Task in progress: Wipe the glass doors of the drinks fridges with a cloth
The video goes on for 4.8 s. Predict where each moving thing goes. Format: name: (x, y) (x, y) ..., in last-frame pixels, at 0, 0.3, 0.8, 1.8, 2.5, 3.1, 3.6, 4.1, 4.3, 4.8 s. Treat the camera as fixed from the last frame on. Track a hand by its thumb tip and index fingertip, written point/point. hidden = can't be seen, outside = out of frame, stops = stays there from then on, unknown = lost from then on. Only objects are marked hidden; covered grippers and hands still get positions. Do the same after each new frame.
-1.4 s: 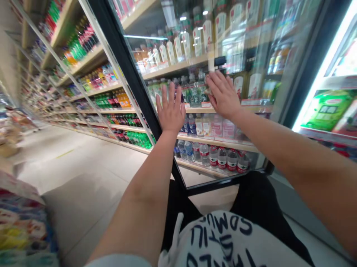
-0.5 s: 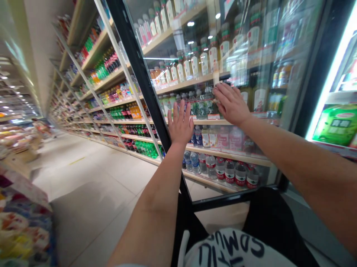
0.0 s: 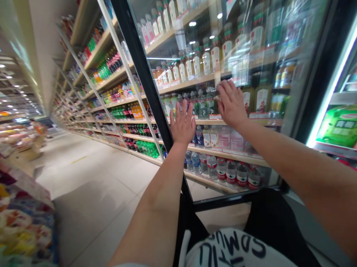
small pale wiping cloth: (225, 89) (242, 88) (230, 101) (232, 87) (224, 97) (232, 97) (233, 99) (238, 94) (221, 97) (215, 93)
left hand: (192, 120)/(192, 104) (193, 119)/(192, 105) (193, 119)/(191, 104) (193, 119)/(191, 104) (193, 121)/(192, 105) (193, 121)/(192, 106) (192, 121)/(191, 106) (192, 120)/(191, 105) (196, 120)/(194, 105) (219, 110)/(226, 93)
right hand: (220, 102)/(217, 85) (232, 99)/(235, 81) (228, 111)/(220, 100) (228, 101)/(225, 82) (219, 109)/(215, 93) (224, 108)/(223, 93) (228, 110)/(225, 95) (231, 103)/(234, 86) (215, 107)/(216, 89) (234, 101)/(237, 83)

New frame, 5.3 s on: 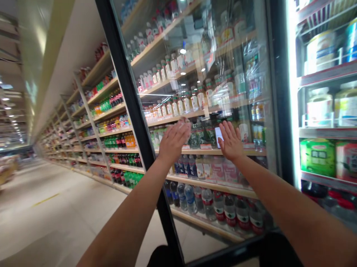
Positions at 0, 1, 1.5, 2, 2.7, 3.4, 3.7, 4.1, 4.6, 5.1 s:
small pale wiping cloth: (182, 127) (188, 139) (182, 131) (179, 128) (176, 128) (178, 130) (189, 143) (182, 133) (191, 138) (177, 121)
left hand: (182, 139)/(193, 128) (187, 149)/(197, 138) (185, 146)/(193, 134) (185, 143)/(189, 130) (182, 144)/(186, 130) (182, 146)/(189, 133) (189, 156)/(198, 144) (185, 147)/(192, 134) (189, 151)/(200, 140) (180, 138)/(188, 126)
right hand: (219, 138)/(220, 124) (220, 139)/(221, 124) (220, 138)/(221, 124) (220, 139)/(221, 125) (220, 139)/(221, 125) (217, 137)/(220, 122) (216, 129)/(222, 113) stops

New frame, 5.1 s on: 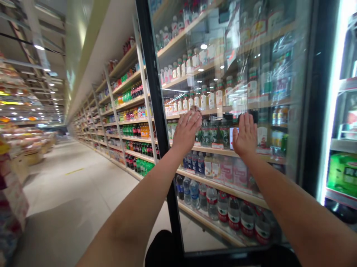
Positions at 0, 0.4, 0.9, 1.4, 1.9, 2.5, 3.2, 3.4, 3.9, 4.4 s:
small pale wiping cloth: (194, 116) (194, 119) (214, 141) (204, 129) (195, 116) (208, 131) (209, 137) (192, 115) (207, 137) (204, 121)
left hand: (195, 133)/(204, 121) (196, 133)/(204, 123) (210, 149)/(219, 145) (202, 142)/(212, 136) (199, 133)/(206, 121) (203, 142)/(213, 137) (204, 146)/(214, 143) (194, 131)/(203, 121) (204, 145)/(213, 143) (200, 133)/(210, 129)

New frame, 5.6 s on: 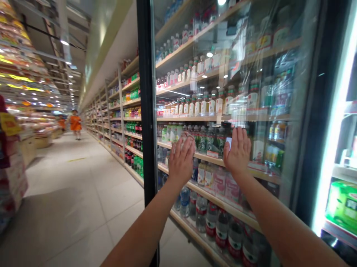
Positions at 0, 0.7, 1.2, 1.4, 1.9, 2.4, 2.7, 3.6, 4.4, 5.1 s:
small pale wiping cloth: (187, 142) (184, 145) (185, 142) (186, 141) (188, 141) (205, 142) (208, 143) (187, 136) (201, 152) (202, 139)
left hand: (191, 156)/(196, 143) (189, 157)/(192, 143) (189, 154)/(193, 141) (190, 151)/(193, 140) (192, 149)/(195, 139) (205, 151)/(208, 140) (203, 147)/(210, 138) (188, 148)/(192, 138) (195, 155)/(206, 151) (199, 148)/(210, 143)
right hand: (227, 143)/(235, 128) (226, 144)/(234, 130) (224, 143)/(231, 129) (223, 142)/(230, 128) (221, 140)/(228, 128) (216, 141)/(221, 129) (218, 142)/(221, 129) stops

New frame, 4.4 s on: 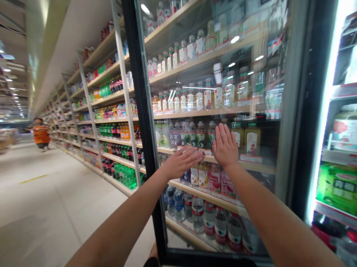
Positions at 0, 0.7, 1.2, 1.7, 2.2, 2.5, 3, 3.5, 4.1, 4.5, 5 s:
small pale wiping cloth: (195, 154) (195, 139) (194, 139) (189, 124) (177, 143) (175, 137) (195, 127) (214, 127) (219, 130) (209, 145) (212, 130)
left hand: (188, 158)/(201, 152) (192, 149)/(205, 142) (191, 150)/(199, 139) (186, 135)/(198, 124) (176, 154)/(184, 142) (176, 150)/(181, 134) (196, 151)/(194, 132) (185, 153)/(183, 138) stops
right hand: (214, 141)/(216, 126) (214, 141)/(216, 126) (215, 141)/(216, 126) (214, 142)/(217, 127) (214, 142)/(217, 128) (214, 142)/(216, 128) (202, 133)/(197, 120) (211, 138)/(206, 127) (220, 141)/(216, 129) (216, 149)/(205, 142) (216, 138)/(210, 129)

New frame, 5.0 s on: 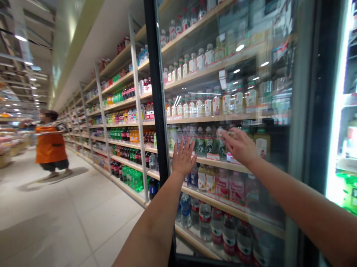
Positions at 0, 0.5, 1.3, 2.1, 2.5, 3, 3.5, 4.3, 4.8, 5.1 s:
small pale wiping cloth: (223, 135) (227, 136) (217, 142) (231, 123) (230, 132) (214, 154) (232, 135) (215, 147) (221, 139) (230, 133)
right hand: (227, 143)/(221, 134) (231, 144)/(226, 135) (225, 145)/(216, 138) (231, 135)/(229, 125) (231, 144)/(228, 133) (224, 156)/(216, 148) (234, 146)/(232, 135) (225, 152)/(216, 143) (228, 149)/(222, 137) (232, 146)/(229, 135)

